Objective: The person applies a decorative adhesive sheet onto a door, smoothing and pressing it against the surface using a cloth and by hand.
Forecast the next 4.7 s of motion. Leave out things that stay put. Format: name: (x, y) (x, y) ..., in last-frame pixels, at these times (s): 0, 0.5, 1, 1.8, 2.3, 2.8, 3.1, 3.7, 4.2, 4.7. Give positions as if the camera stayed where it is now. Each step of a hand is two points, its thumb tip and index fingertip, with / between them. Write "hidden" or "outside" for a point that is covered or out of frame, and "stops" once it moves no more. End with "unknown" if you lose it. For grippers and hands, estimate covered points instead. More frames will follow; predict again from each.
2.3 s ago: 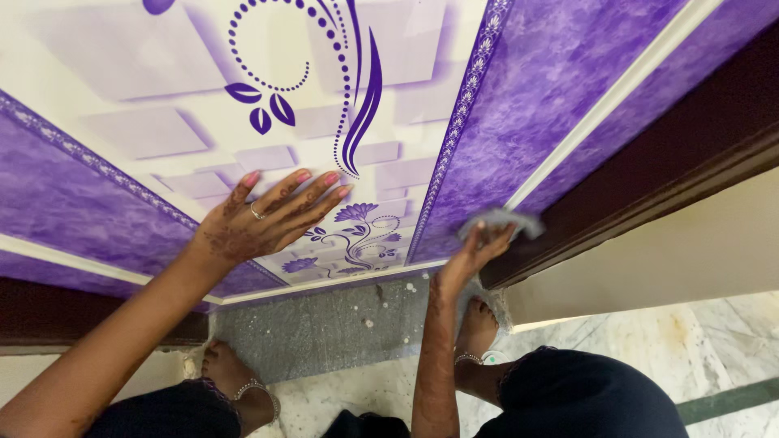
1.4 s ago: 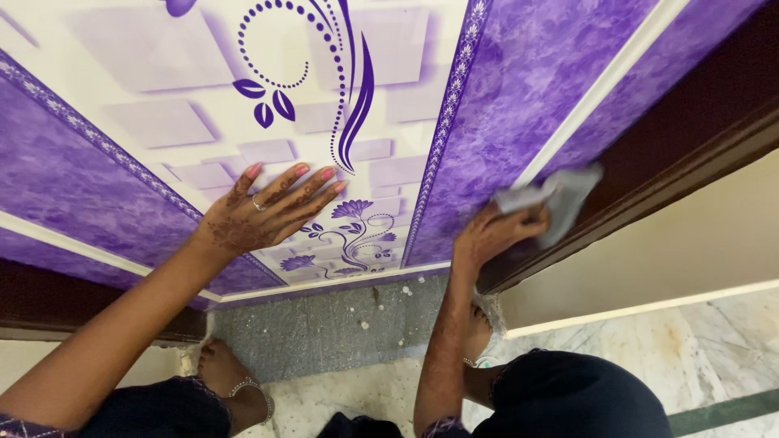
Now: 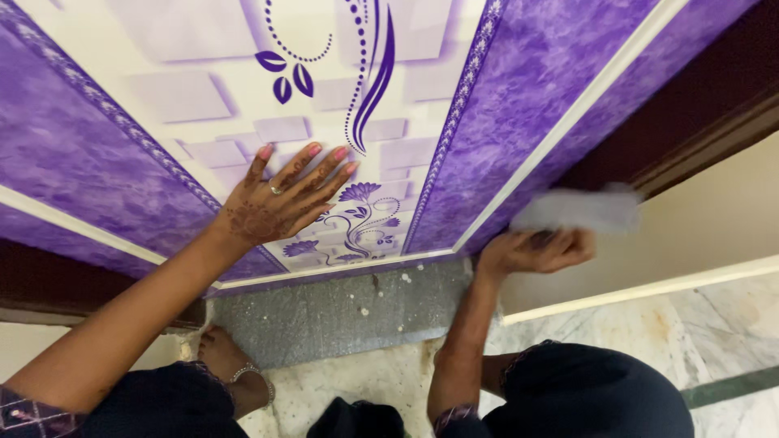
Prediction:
gray cloth: (577, 212) (501, 246) (482, 260) (439, 264) (450, 254) (435, 258) (404, 261) (390, 268) (404, 262) (308, 259)
right hand: (542, 223)/(572, 221) (475, 252)/(487, 247) (467, 245)/(486, 246) (440, 252)/(460, 248) (440, 251)/(465, 246) (424, 254)/(453, 248) (393, 257)/(426, 247) (373, 262)/(403, 259) (390, 259)/(410, 248) (326, 260)/(320, 254)

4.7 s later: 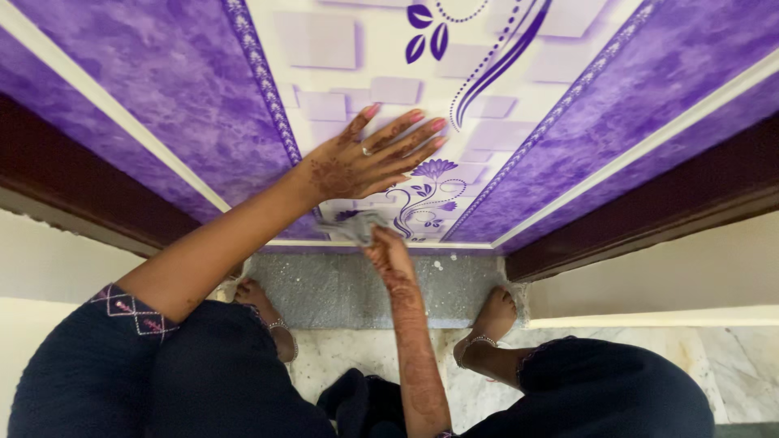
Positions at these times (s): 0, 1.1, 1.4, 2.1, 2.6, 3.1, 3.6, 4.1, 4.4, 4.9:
gray cloth: (354, 227) (508, 133) (167, 33) (294, 253) (454, 277) (408, 256) (331, 251) (342, 257) (335, 254) (374, 215)
left hand: (409, 181)/(445, 144) (263, 173)/(252, 117) (161, 170)/(61, 59) (248, 166)/(219, 99) (250, 169)/(238, 105) (317, 217)/(340, 180) (318, 238)/(357, 231) (340, 233)/(363, 203) (331, 221)/(353, 209) (363, 246)/(367, 203)
right hand: (373, 231)/(365, 225) (446, 174)/(490, 158) (192, 121)/(173, 73) (313, 265)/(309, 261) (440, 271)/(444, 262) (393, 246)/(394, 238) (366, 240)/(369, 240) (377, 241)/(364, 228) (368, 238)/(363, 213) (363, 244)/(371, 202)

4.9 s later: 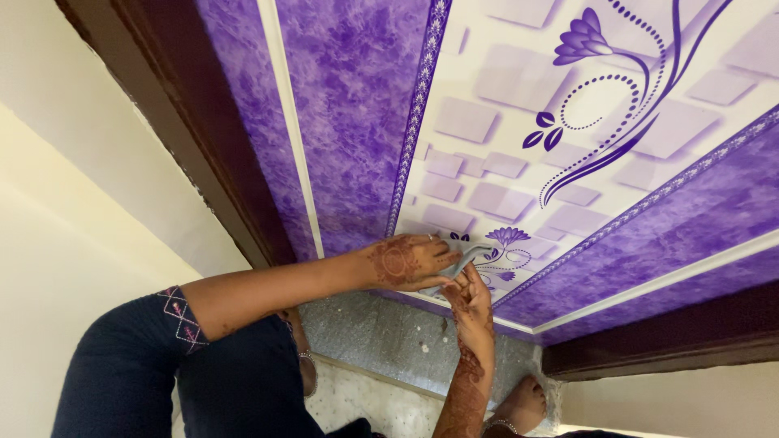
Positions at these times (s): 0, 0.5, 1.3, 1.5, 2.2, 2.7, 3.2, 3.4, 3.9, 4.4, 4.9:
gray cloth: (460, 265) (436, 282) (458, 298) (450, 294) (422, 285) (416, 275) (418, 276) stops
left hand: (449, 287)/(459, 253) (423, 253)/(466, 231) (402, 269)/(446, 290) (398, 270)/(447, 281) (400, 301)/(433, 251) (399, 293)/(428, 244) (403, 302)/(422, 245) (404, 302)/(421, 243) (406, 300)/(428, 245) (405, 302)/(428, 246) (413, 304)/(428, 247)
right hand: (442, 287)/(456, 254) (461, 283)/(464, 265) (496, 293)/(505, 288) (495, 293)/(506, 289) (423, 303)/(431, 296) (414, 310)/(420, 295) (416, 308)/(423, 300) (419, 307)/(422, 297) (420, 312)/(422, 304) (419, 315)/(421, 308) (416, 318)/(419, 309)

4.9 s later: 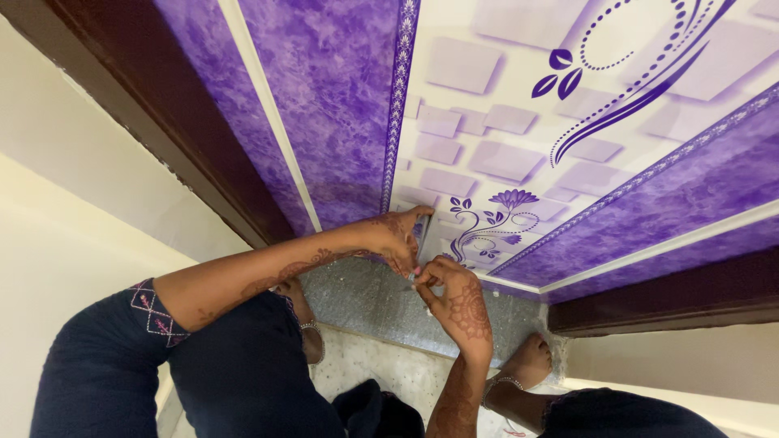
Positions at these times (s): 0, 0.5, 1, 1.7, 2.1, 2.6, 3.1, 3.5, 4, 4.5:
gray cloth: (421, 238) (425, 246) (444, 247) (706, 188) outside (506, 137) (463, 159) (467, 163) (412, 86) (326, 88)
left hand: (413, 273)/(427, 211) (398, 272)/(446, 215) (403, 253)/(476, 231) (453, 235)/(528, 233) (454, 226)/(505, 226) (464, 271)/(516, 253) (488, 252)/(525, 203) (444, 241)/(484, 216) (404, 123)/(428, 82) (346, 126)/(330, 79)
right hand: (416, 288)/(419, 279) (412, 280)/(415, 274) (433, 248)/(443, 231) (669, 165)/(760, 192) (533, 62)/(568, 24) (484, 182)/(480, 144) (456, 222)/(446, 188) (465, 221)/(466, 188) (496, 210)/(504, 159) (503, 217)/(517, 169)

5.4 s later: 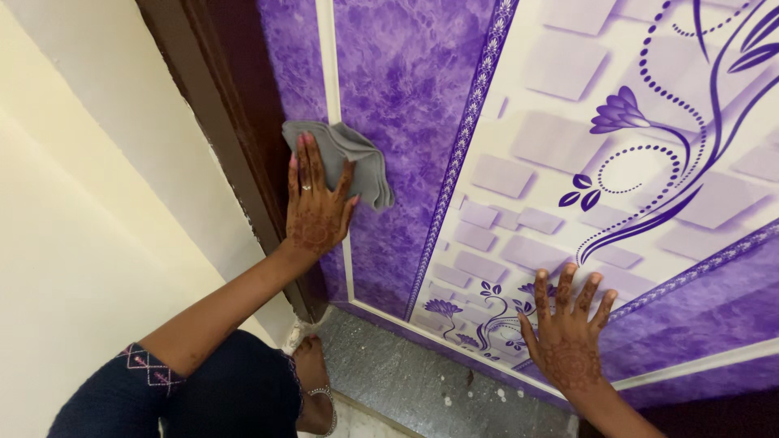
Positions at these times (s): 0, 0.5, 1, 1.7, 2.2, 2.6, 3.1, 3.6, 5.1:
gray cloth: (341, 162) (335, 211) (339, 236) (336, 160) (443, 249) (518, 219) (414, 225) (494, 253) (396, 271)
left hand: (357, 195)/(351, 152) (340, 240)/(338, 210) (355, 279)/(348, 236) (376, 204)/(343, 151) (440, 296)/(457, 255) (503, 269)/(541, 246) (418, 262)/(436, 236) (483, 297)/(517, 278) (381, 313)/(412, 283)
right hand: (517, 316)/(545, 273) (515, 315)/(544, 273) (512, 310)/(545, 276) (510, 312)/(539, 282) stops

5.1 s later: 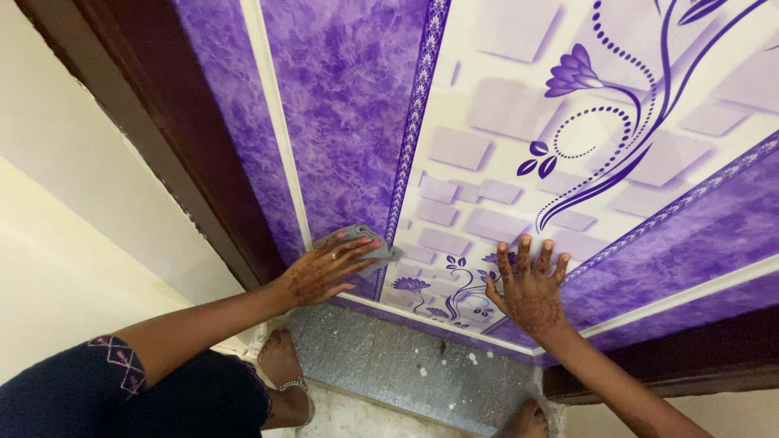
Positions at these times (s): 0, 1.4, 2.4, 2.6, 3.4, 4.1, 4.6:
gray cloth: (363, 248) (418, 261) (418, 269) (424, 259) (417, 272) (489, 280) (490, 229)
left hand: (353, 292)/(380, 259) (388, 288)/(409, 250) (394, 290)/(411, 249) (393, 277)/(409, 240) (386, 291)/(406, 253) (450, 294)/(488, 266) (440, 263)/(460, 226)
right hand: (484, 276)/(504, 247) (485, 275)/(501, 245) (486, 277)/(503, 245) (485, 277)/(502, 246) (485, 277)/(501, 246) (483, 326)/(478, 304) (444, 263)/(461, 230)

